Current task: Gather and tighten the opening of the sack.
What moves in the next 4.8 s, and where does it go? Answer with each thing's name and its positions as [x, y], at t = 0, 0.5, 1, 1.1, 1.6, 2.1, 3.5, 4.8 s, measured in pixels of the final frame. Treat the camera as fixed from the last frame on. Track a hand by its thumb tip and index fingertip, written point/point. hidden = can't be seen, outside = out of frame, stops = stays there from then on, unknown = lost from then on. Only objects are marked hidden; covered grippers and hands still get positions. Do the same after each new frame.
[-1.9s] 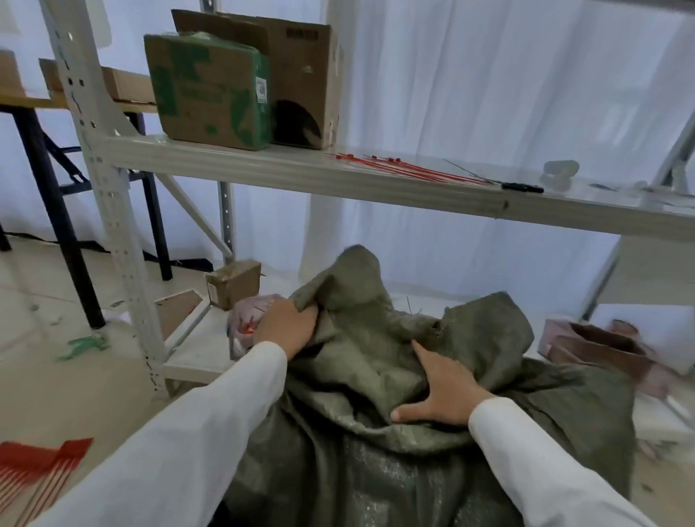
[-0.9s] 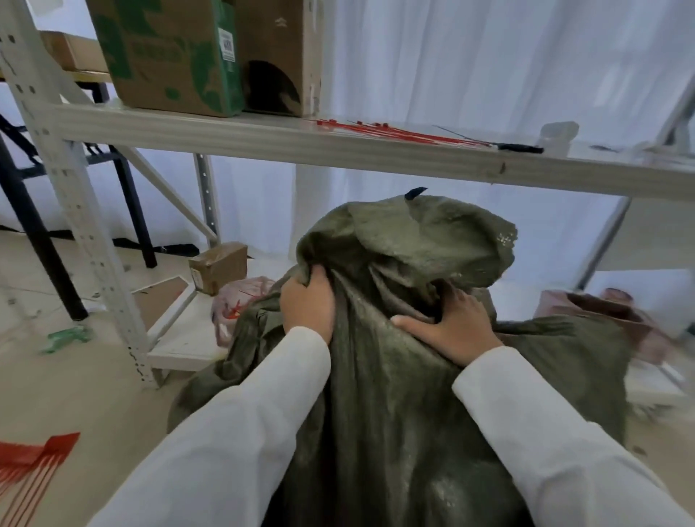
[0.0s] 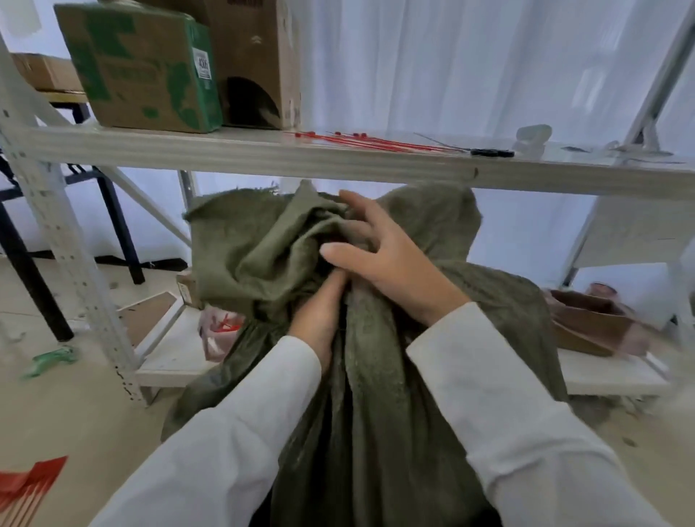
green woven sack: [375, 348] [376, 363] [355, 357] [355, 358] [369, 344] [345, 339] [368, 349] [366, 344]
left hand: [356, 256]/[357, 264] [299, 239]/[312, 254] [346, 266]/[359, 276] [332, 258]/[343, 267] [372, 267]/[374, 275] [397, 284]/[387, 266] [332, 281]/[339, 295] [374, 274]/[370, 265]
right hand: [320, 252]/[326, 195] [436, 296]/[437, 298] [352, 295]/[340, 306] [377, 276]/[354, 317] [434, 218]/[418, 217] [289, 247]/[282, 258] [364, 311]/[372, 305] [351, 300]/[361, 286]

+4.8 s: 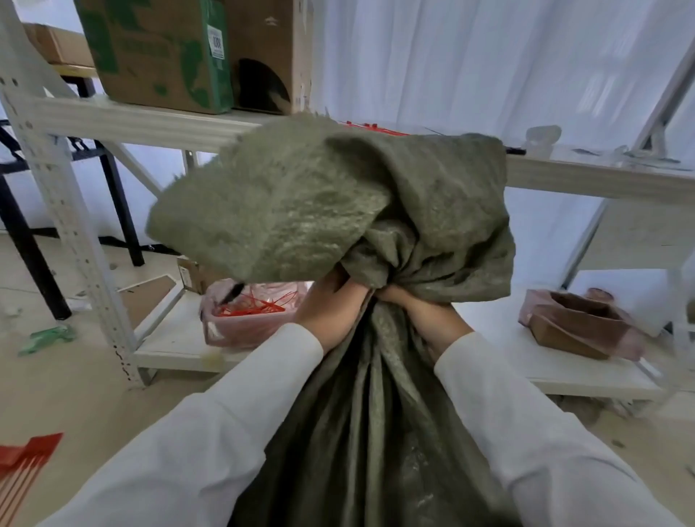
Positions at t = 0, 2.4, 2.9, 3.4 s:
green woven sack: [375, 331] hidden hidden [366, 356]

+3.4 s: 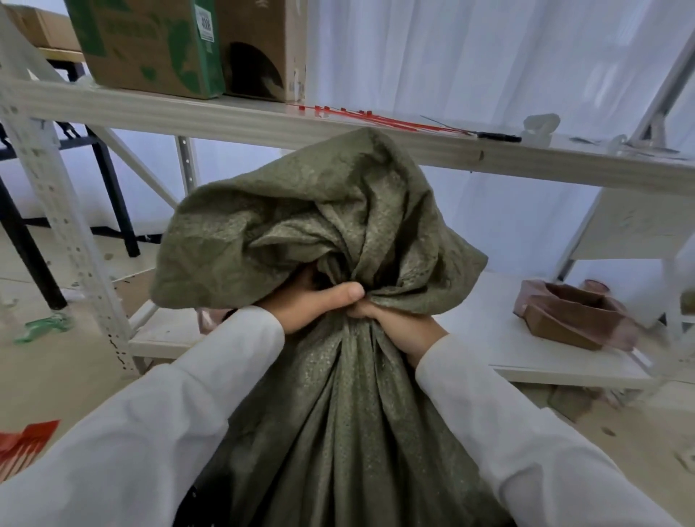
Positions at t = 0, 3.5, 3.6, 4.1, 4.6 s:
green woven sack: [353, 342] [354, 354] [354, 356] [356, 357] [344, 354]
left hand: [379, 291]/[355, 250] [374, 330]/[372, 313] [377, 331]/[370, 319] [370, 337]/[372, 321] [380, 334]/[377, 325]
right hand: [331, 306]/[331, 289] [374, 257]/[367, 274] [397, 241]/[378, 285] [386, 245]/[376, 255] [342, 211]/[339, 225]

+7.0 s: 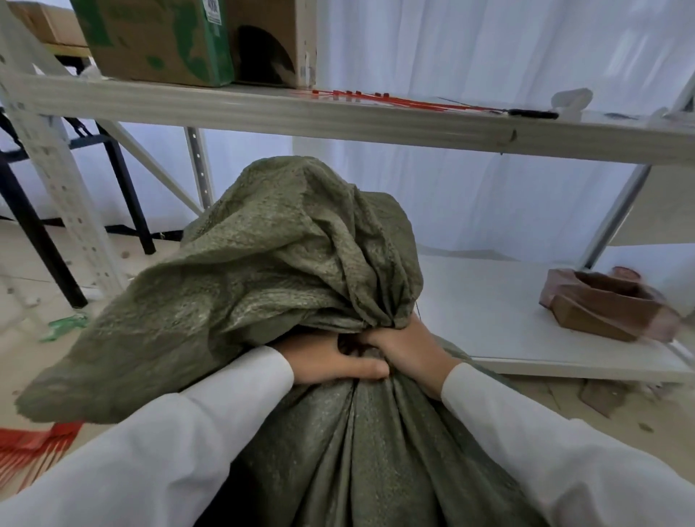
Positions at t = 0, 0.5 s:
green woven sack: [353, 386] [372, 397]
left hand: [392, 375]/[373, 324] [377, 376]/[374, 344]
right hand: [349, 333]/[347, 315] [355, 335]/[359, 305]

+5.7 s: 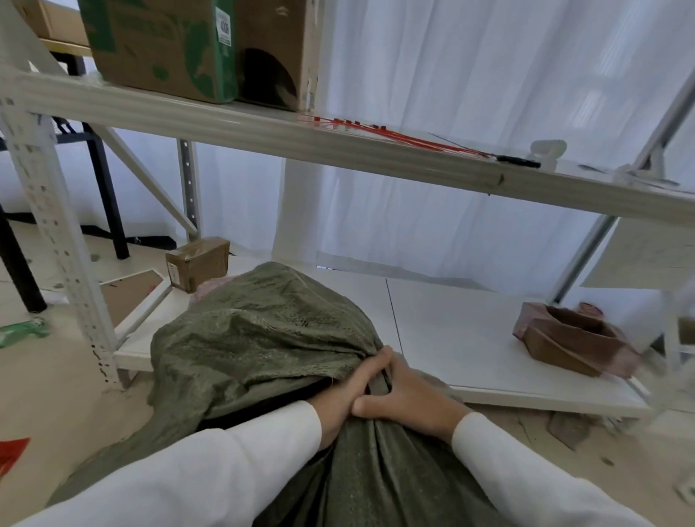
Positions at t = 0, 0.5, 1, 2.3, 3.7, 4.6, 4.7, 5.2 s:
green woven sack: [342, 424] [335, 419] [329, 415] [331, 412] [334, 431] [321, 419] [319, 421] [326, 407]

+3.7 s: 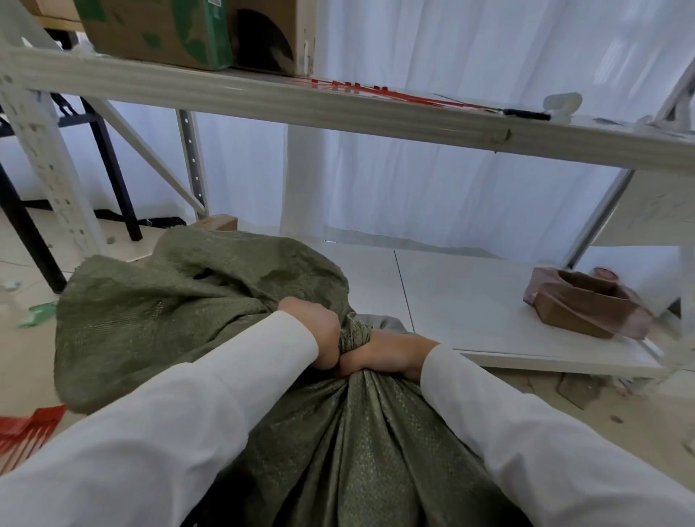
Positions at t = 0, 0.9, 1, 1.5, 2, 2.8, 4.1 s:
green woven sack: [342, 386] [329, 375] [327, 376] [334, 364] [351, 372] [329, 390] [305, 385]
left hand: [330, 342]/[326, 333] [312, 329]/[332, 281] [322, 328]/[341, 282] [324, 322]/[328, 299] [334, 324]/[350, 276] [330, 283]/[327, 291] [311, 287]/[326, 278]
right hand: [327, 376]/[323, 362] [338, 341]/[336, 337] [339, 342]/[333, 335] [348, 329]/[341, 323] [354, 346]/[341, 342] [316, 339]/[360, 279] [306, 333]/[327, 257]

